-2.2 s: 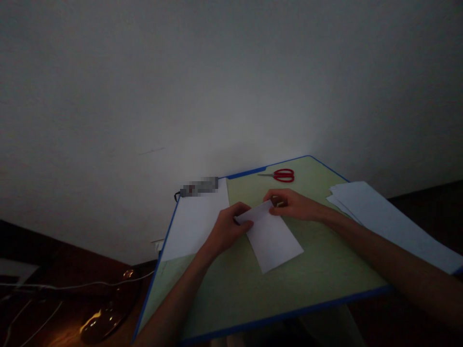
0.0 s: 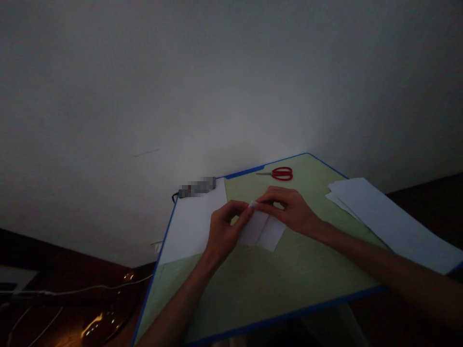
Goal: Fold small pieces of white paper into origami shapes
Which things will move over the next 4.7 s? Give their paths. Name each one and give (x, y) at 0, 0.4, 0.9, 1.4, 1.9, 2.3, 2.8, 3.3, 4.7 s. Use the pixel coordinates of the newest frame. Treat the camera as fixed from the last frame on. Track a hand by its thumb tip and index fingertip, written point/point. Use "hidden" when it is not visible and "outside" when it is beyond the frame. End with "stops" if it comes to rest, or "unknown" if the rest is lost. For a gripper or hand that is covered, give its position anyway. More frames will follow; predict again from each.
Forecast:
small folded white paper: (260, 227) (260, 229) (259, 229) (257, 209) (254, 208) (256, 214) (254, 212) (255, 213) (262, 223)
right hand: (256, 209)/(255, 209) (257, 212)/(258, 214) (256, 209)/(251, 208) (265, 192)/(261, 180) (259, 206)/(261, 191) (260, 209)/(262, 204) (261, 211)/(262, 208) (263, 212)/(259, 210) (259, 207)/(260, 206)

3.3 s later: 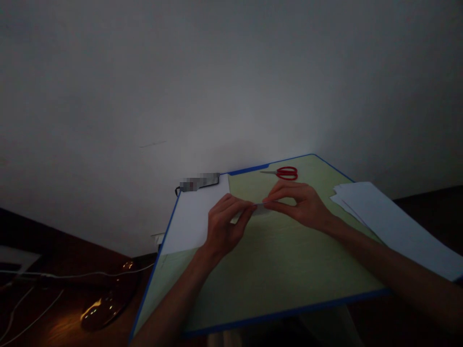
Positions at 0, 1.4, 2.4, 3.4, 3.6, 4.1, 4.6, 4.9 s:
small folded white paper: (258, 208) (265, 219) (247, 220) (261, 213) (261, 209) (262, 212) (256, 210) (256, 210)
left hand: (256, 209)/(257, 210) (259, 206)/(254, 209) (239, 195)/(236, 199) (257, 207)/(245, 197) (260, 210)/(248, 197) (262, 213)/(250, 197) (256, 213)/(242, 199) (254, 212)/(242, 197)
right hand: (267, 207)/(263, 206) (263, 202)/(264, 202) (270, 205)/(271, 207) (262, 213)/(257, 186) (261, 211)/(258, 185) (264, 212)/(261, 181) (270, 206)/(265, 180) (273, 204)/(267, 176)

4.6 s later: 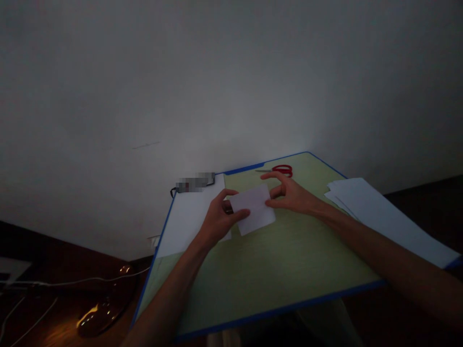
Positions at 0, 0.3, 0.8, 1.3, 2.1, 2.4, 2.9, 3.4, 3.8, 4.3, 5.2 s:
small folded white paper: (252, 209) (252, 208) (249, 207) (249, 209) (253, 204) (255, 201) (261, 214) (248, 195) (257, 197) (257, 205) (253, 201)
left hand: (252, 212)/(238, 198) (250, 211)/(238, 196) (251, 206)/(237, 191) (252, 210)/(236, 193) (240, 210)/(230, 193) (238, 211)/(233, 190) (260, 213)/(250, 198) (248, 201)/(230, 194) (248, 198)/(239, 201) (251, 202)/(246, 197) (245, 204)/(251, 203)
right hand: (266, 204)/(261, 179) (269, 202)/(262, 175) (257, 206)/(255, 180) (256, 210)/(253, 183) (261, 202)/(257, 180) (263, 197)/(258, 177) (262, 207)/(253, 189) (255, 210)/(253, 193) (260, 199)/(257, 189) (260, 201)/(259, 199) (260, 208)/(255, 200)

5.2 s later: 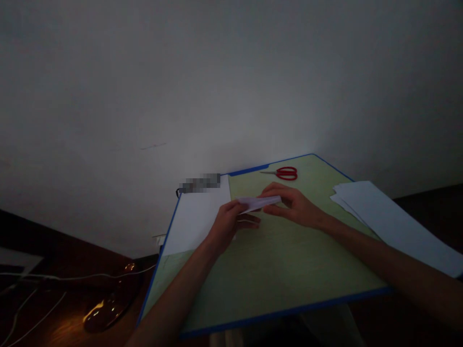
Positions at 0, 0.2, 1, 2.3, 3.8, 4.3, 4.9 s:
left hand: (250, 206)/(255, 205) (247, 199)/(249, 190) (253, 205)/(256, 201) (253, 206)/(254, 202) (253, 211)/(258, 209) stops

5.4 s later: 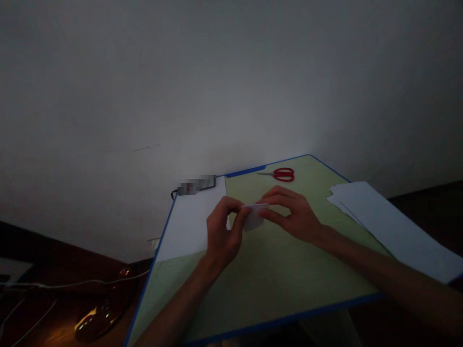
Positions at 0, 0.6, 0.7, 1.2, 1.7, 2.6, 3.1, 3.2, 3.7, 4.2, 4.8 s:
small folded white paper: (253, 215) (258, 200) (256, 203) (254, 206) (254, 211) (256, 217) (256, 221) (256, 221) (258, 223) (258, 225) (254, 223)
left hand: (247, 209)/(244, 213) (240, 202)/(235, 195) (237, 197)/(240, 200) (250, 205)/(245, 214) (249, 211)/(251, 204) (250, 208)/(251, 206) (253, 211)/(253, 204) (254, 212)/(254, 204) (256, 213)/(257, 208) (256, 213)/(257, 209) (249, 207)/(249, 209)
right hand: (259, 215)/(256, 208) (269, 204)/(254, 200) (270, 206)/(252, 205) (264, 202)/(255, 190) (261, 208)/(256, 203) (263, 207)/(258, 196) (261, 212)/(260, 211) (260, 211)/(260, 210) (259, 210)/(261, 209) (259, 209)/(261, 208) (255, 209)/(257, 207)

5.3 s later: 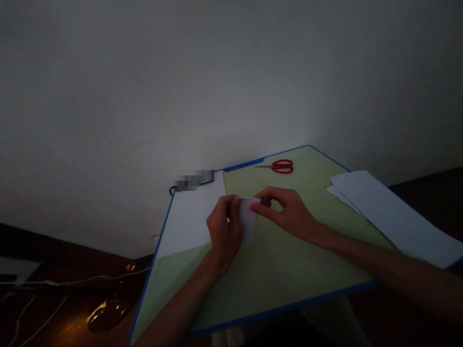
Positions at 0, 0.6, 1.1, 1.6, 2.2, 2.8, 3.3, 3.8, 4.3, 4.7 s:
small folded white paper: (247, 218) (246, 217) (252, 220) (251, 220) (251, 217) (254, 212) (256, 217) (254, 222) (256, 213) (257, 211)
left hand: (237, 200)/(239, 203) (234, 207)/(235, 208) (243, 224)/(247, 219) (246, 223)/(250, 218) (248, 219)/(249, 213) (248, 212)/(252, 213) (248, 213)/(251, 212) (247, 210)/(249, 212) (250, 208)/(247, 207) (242, 202)/(242, 205)
right hand: (251, 207)/(255, 205) (257, 212)/(256, 210) (256, 223)/(257, 219) (258, 223)/(253, 220) (258, 219)/(255, 214) (257, 216)/(254, 209) (262, 211)/(254, 206) (260, 209)/(255, 207) (263, 203)/(256, 182) (258, 205)/(253, 201)

